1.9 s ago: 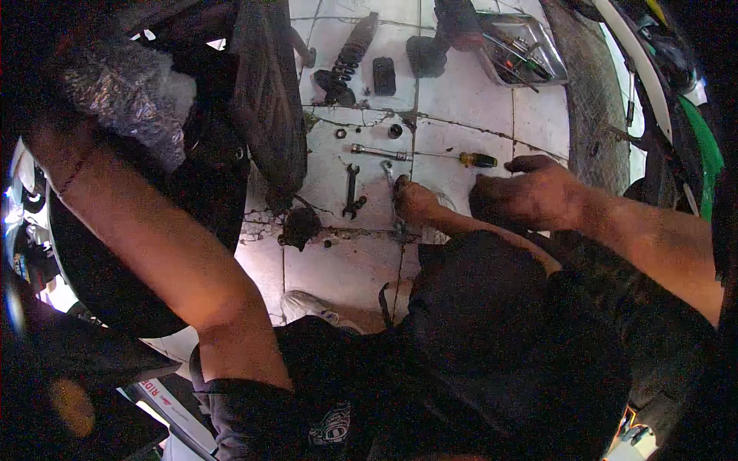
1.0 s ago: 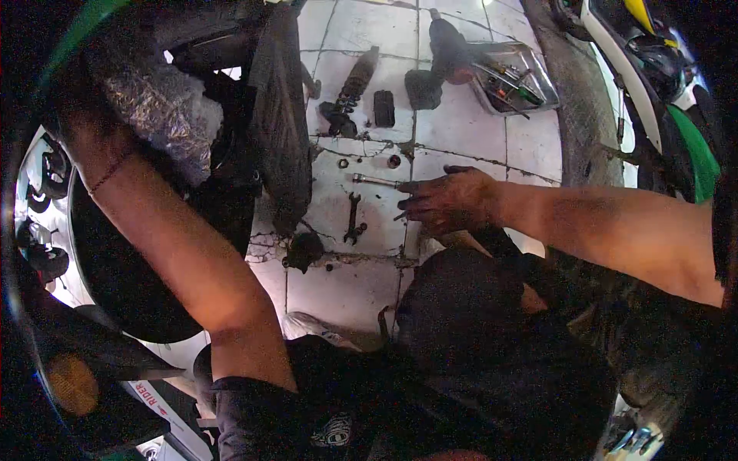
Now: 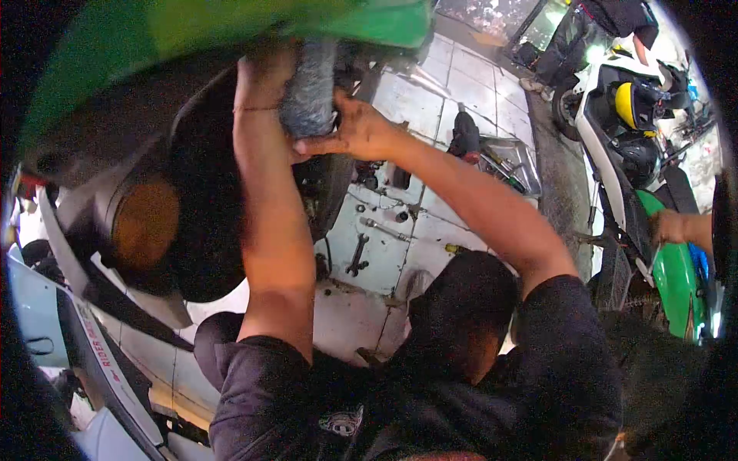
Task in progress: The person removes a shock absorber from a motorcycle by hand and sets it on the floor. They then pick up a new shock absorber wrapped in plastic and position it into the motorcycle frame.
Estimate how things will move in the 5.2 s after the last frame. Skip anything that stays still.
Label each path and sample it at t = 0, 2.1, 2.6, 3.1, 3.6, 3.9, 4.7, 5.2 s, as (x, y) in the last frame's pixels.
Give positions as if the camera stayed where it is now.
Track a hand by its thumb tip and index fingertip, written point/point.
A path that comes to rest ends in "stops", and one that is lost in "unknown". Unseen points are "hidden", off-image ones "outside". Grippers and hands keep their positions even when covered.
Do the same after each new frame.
shock absorber wrapped in bubble plastic: (311, 88) hidden (295, 81) (295, 78) (311, 84) (302, 69) (290, 96) (294, 89)

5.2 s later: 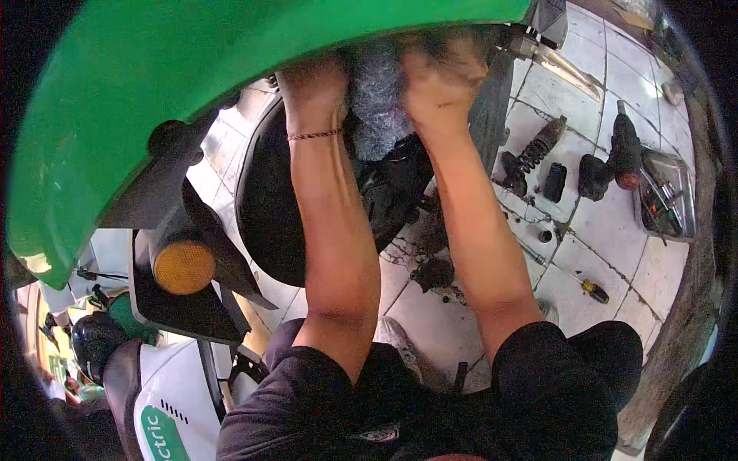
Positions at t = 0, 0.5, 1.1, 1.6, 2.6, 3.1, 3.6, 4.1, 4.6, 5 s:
shock absorber wrapped in bubble plastic: (376, 95) (376, 105) (408, 121) (402, 125) hidden hidden (417, 117) (408, 117) (414, 118) (425, 111)
left hand: (331, 27)/(328, 9) (342, 31)/(337, 13) (386, 64)/(372, 37) (398, 69)/(365, 39) unknown
right hand: (390, 36)/(399, 22) (405, 46)/(416, 19) (619, 48)/(603, 24) unknown

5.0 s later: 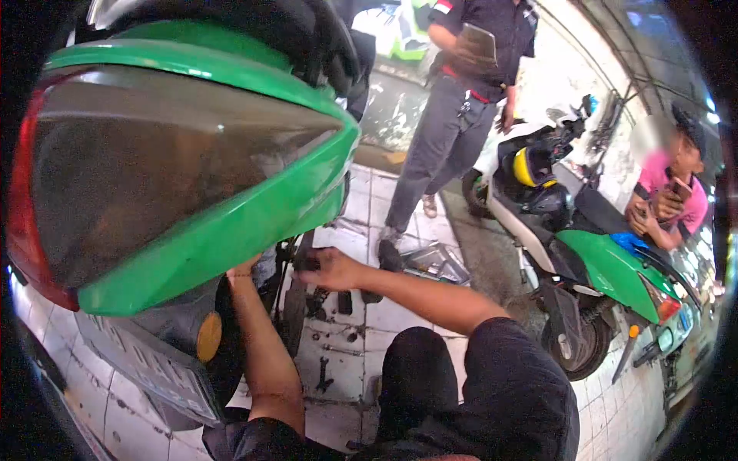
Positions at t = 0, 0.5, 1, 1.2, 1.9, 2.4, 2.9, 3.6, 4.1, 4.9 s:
left hand: (253, 230)/(250, 212) (269, 235)/(264, 217) (267, 232)/(265, 219) (266, 231)/(264, 225) (247, 218)/(241, 210) (248, 213)/(243, 204) (252, 213)/(245, 202) (251, 210)/(243, 197) (254, 210)/(246, 195) (253, 217)/(245, 202)
right hand: (303, 277)/(303, 264) (298, 200)/(277, 210) (282, 210)/(277, 204) (277, 210)/(275, 204) (275, 235)/(278, 230) (412, 48)/(424, 54) (570, 178)/(574, 176) (285, 234)/(281, 217) (278, 231)/(279, 210) (275, 215)/(279, 199)

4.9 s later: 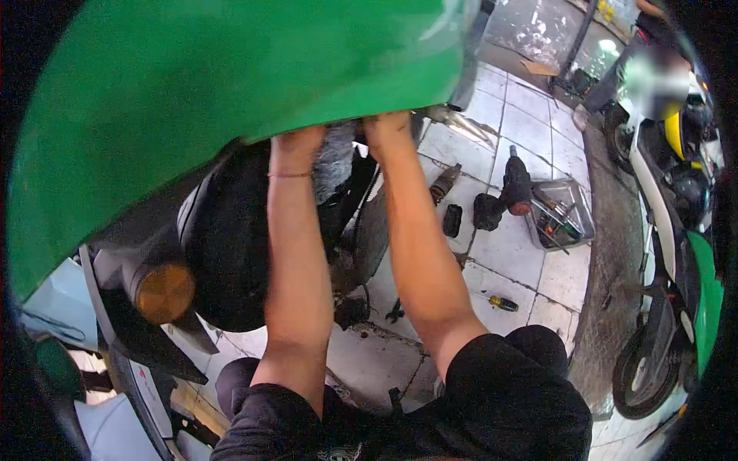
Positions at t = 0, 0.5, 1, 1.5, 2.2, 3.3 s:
shock absorber wrapped in bubble plastic: (333, 157) (325, 163) (327, 161) (325, 160) (329, 159) (315, 172)
right hand: (350, 99)/(360, 78) (347, 100)/(341, 87) (350, 96)/(355, 81) (339, 85)/(345, 71) (350, 89)/(347, 73) (315, 123)/(316, 99)

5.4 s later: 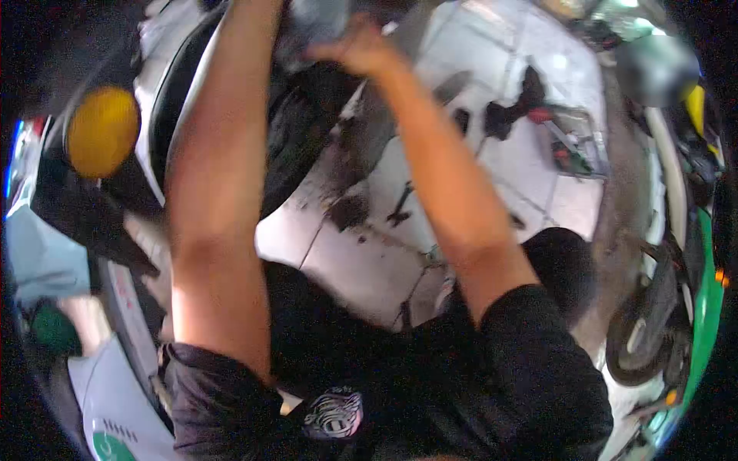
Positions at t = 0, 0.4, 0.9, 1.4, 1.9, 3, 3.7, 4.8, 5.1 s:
right hand: (303, 51)/(345, 24) outside outside outside (296, 16)/(311, 16) (306, 40)/(317, 31) (307, 49)/(296, 28) (295, 36)/(301, 12) (289, 31)/(294, 15)

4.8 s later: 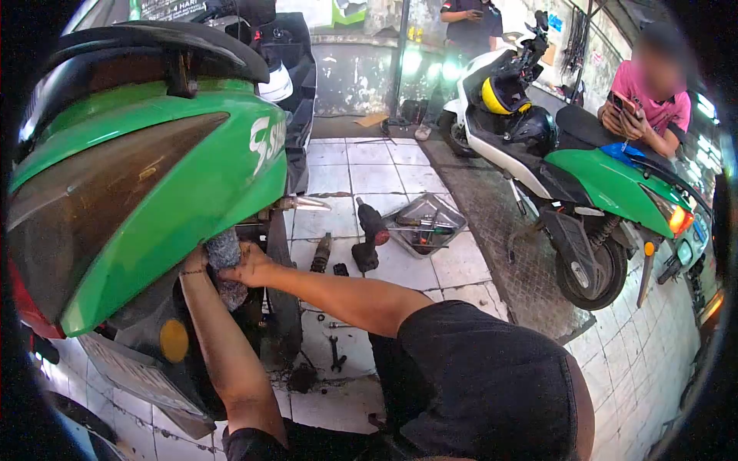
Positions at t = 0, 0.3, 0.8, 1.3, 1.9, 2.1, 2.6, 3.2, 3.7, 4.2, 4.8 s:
left hand: (198, 225)/(190, 213) (209, 217)/(199, 205) (202, 213)/(200, 201) (180, 212)/(183, 201) (199, 200)/(189, 188) (199, 198)/(187, 186) (194, 198)/(183, 187) stops
right hand: (221, 274)/(216, 256) (219, 274)/(216, 261) (214, 272)/(210, 260) (215, 272)/(215, 261) (218, 269)/(223, 266) (210, 269)/(212, 254) (218, 276)/(215, 261) (218, 274)/(214, 267) (222, 268)/(209, 265) (221, 271)/(211, 263) (226, 292)/(230, 285)

